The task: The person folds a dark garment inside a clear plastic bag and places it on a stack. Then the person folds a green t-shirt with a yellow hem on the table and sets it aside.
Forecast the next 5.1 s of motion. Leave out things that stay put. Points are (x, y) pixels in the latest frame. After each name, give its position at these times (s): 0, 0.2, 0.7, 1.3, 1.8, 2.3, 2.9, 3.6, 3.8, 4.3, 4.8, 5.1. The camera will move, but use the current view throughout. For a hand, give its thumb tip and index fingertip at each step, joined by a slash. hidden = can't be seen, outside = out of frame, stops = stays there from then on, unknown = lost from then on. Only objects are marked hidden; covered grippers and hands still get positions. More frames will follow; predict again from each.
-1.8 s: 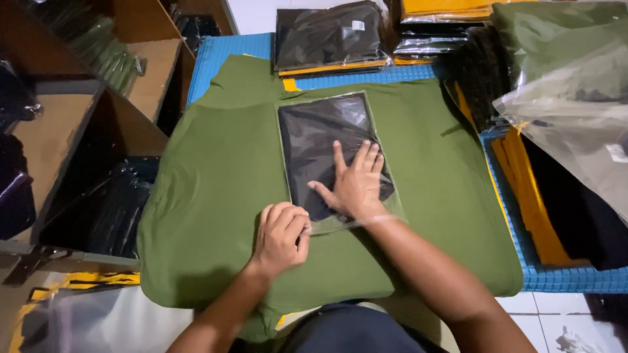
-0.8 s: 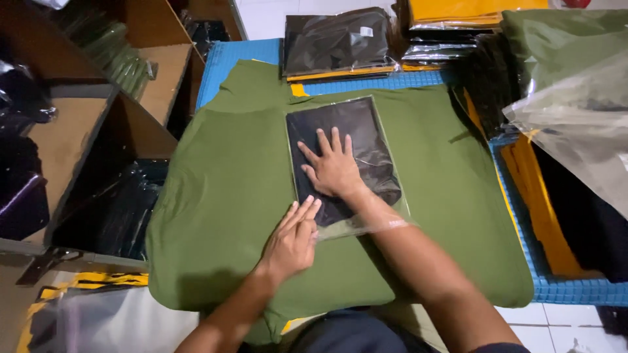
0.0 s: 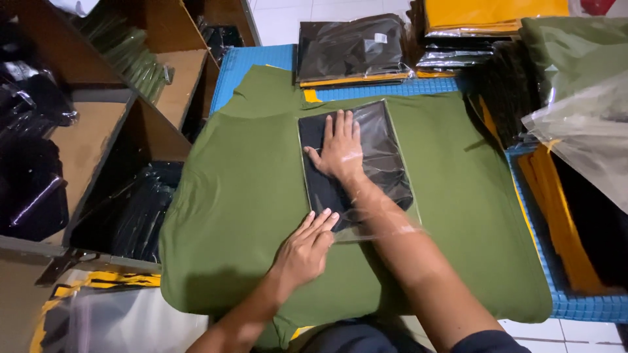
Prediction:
dark garment in clear plastic bag: (355, 169) (354, 169) (357, 169) (356, 169) (359, 168) (358, 168) (358, 166) (352, 179) (351, 179) (355, 179) (355, 186) (353, 184)
left hand: (331, 240)/(330, 238) (332, 239)/(331, 239) (333, 240)/(327, 241) (332, 241)/(326, 243) (335, 241)/(330, 208) (338, 245)/(326, 215) (321, 241)/(319, 247) (298, 261)/(298, 268) (288, 274)/(289, 271) (342, 134)/(339, 112) (340, 149)/(313, 120) (344, 159)/(332, 131)
right hand: (305, 149)/(330, 119) (306, 151)/(327, 117) (351, 223)/(355, 185) (370, 226)/(369, 200) (373, 233)/(389, 195) (358, 231)/(373, 185) (423, 238)/(415, 229) (408, 244)/(407, 216) (424, 249)/(414, 218) (355, 135)/(350, 115) (373, 154)/(385, 114) (360, 151)/(368, 119)

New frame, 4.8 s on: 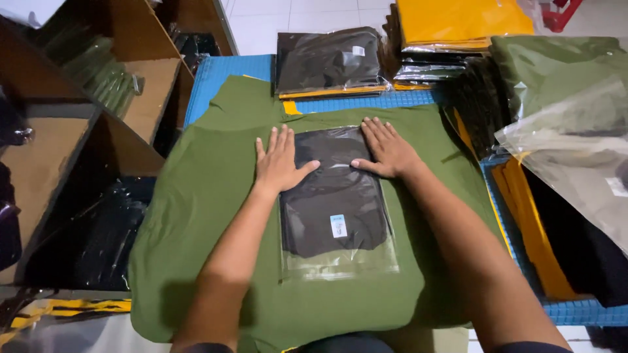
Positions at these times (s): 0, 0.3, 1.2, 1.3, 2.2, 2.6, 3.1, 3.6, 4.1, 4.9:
dark garment in clear plastic bag: (335, 198) (333, 197) (329, 198) (329, 195) (330, 195) (330, 193) (317, 212) (311, 177) (317, 191) (314, 196)
left hand: (318, 162)/(291, 132) (323, 172)/(309, 144) (322, 242)/(310, 201) (324, 249)/(310, 204) (275, 218)/(281, 198) (277, 188)/(291, 177) (260, 169)/(274, 170) (312, 114)/(306, 116) (349, 186)/(331, 157) (306, 201)/(280, 172)
right hand: (352, 166)/(362, 125) (338, 163)/(345, 132) (350, 255)/(346, 189) (349, 262)/(340, 199) (395, 220)/(378, 191) (382, 199)/(363, 184) (359, 222)/(351, 199) (334, 227)/(315, 228) (379, 224)/(375, 223) (363, 174)/(364, 149)

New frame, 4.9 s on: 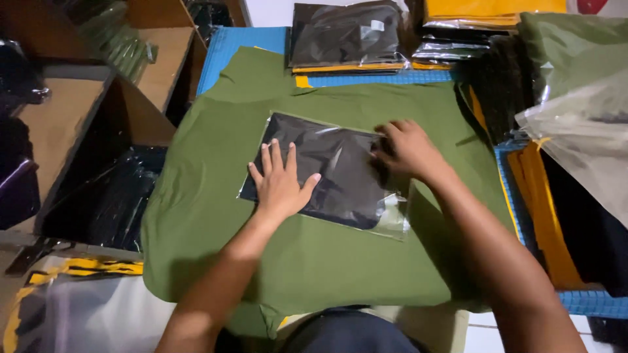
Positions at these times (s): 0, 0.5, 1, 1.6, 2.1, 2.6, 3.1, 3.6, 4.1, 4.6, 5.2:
dark garment in clear plastic bag: (324, 174) (340, 179) (368, 159) stops
left hand: (316, 178)/(291, 148) (307, 169)/(300, 143) (312, 195)/(334, 187) (323, 216)/(319, 214) (322, 217)/(325, 214) (320, 218)/(321, 216) (332, 222)/(340, 213) (321, 214)/(330, 216) (334, 230)/(355, 211) (366, 135)/(367, 107) (348, 218)/(364, 192)
right hand: (375, 155)/(377, 130) (358, 147)/(372, 144) (404, 187)/(427, 151) (430, 217)/(423, 209) (423, 226)/(422, 216) (426, 216)/(431, 218) (411, 225)/(418, 224) (424, 218)/(421, 222) (407, 226)/(402, 217) (379, 142)/(379, 115) (394, 226)/(375, 200)

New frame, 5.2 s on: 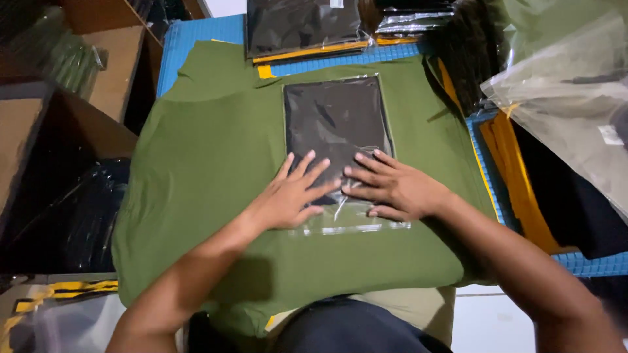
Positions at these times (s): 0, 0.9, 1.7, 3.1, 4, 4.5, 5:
left hand: (323, 211)/(337, 183) (310, 236)/(313, 203) (294, 212)/(303, 210) (296, 198)/(294, 201) (291, 190)/(290, 200) (287, 190)/(293, 199) (287, 191)/(284, 203)
right hand: (368, 215)/(347, 190) (388, 231)/(378, 207) (398, 200)/(390, 198) (400, 188)/(401, 185) (401, 180)/(403, 186) (401, 173)/(400, 180) (401, 182)/(406, 188)

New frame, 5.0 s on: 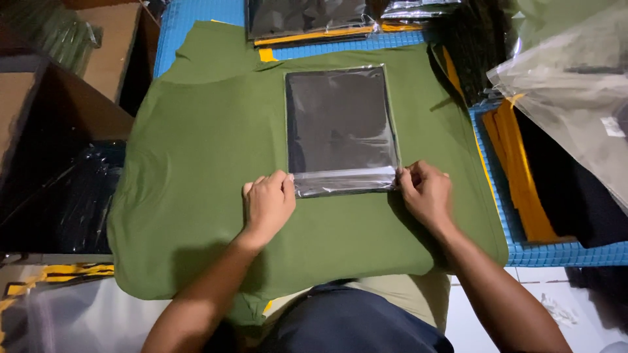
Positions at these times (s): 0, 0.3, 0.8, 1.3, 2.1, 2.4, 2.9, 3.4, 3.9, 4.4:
dark garment in clear plastic bag: (341, 129) (342, 130) (340, 130) (340, 130) (341, 130) (341, 131) (341, 130) (341, 128) (294, 124) (307, 121)
left hand: (288, 179)/(284, 191) (290, 181)/(284, 193) (361, 222)/(364, 183) (349, 210)/(351, 175) (308, 193)/(317, 166) (303, 187)/(315, 165) (300, 189)/(314, 163) (296, 184)/(310, 157) (254, 139)/(239, 120) (236, 130)/(240, 130)
right hand: (403, 173)/(407, 179) (402, 173)/(407, 180) (401, 173)/(407, 179) (403, 176)/(409, 172) (383, 193)/(370, 177) (376, 194)/(358, 181) (342, 199)/(332, 198) (344, 193)/(331, 183) (341, 156)/(319, 141) (367, 126)/(379, 84)

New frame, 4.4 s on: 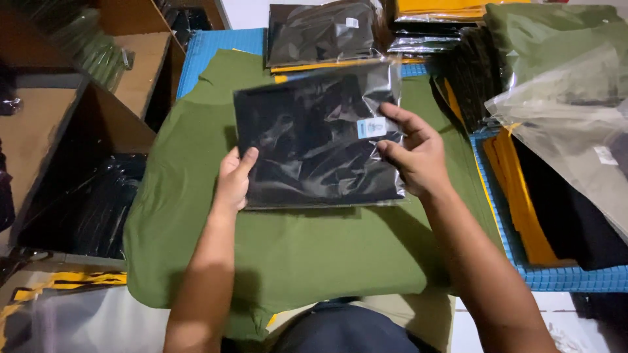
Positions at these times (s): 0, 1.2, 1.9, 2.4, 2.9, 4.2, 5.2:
dark garment in clear plastic bag: (319, 139) (321, 168) (320, 167) (321, 168) (321, 168) (317, 33) (319, 28)
left hand: (252, 146)/(255, 146) (302, 174)/(290, 141) (306, 175)/(285, 146) (270, 166)/(250, 166) (277, 167)/(261, 162) (274, 30)/(267, 29) (312, 31)/(300, 10)
right hand: (375, 146)/(386, 108) (370, 180)/(374, 140) (377, 191)/(372, 138) (373, 184)/(373, 138) (377, 182)/(378, 138) (361, 36)/(368, 16) (322, 31)/(333, 7)

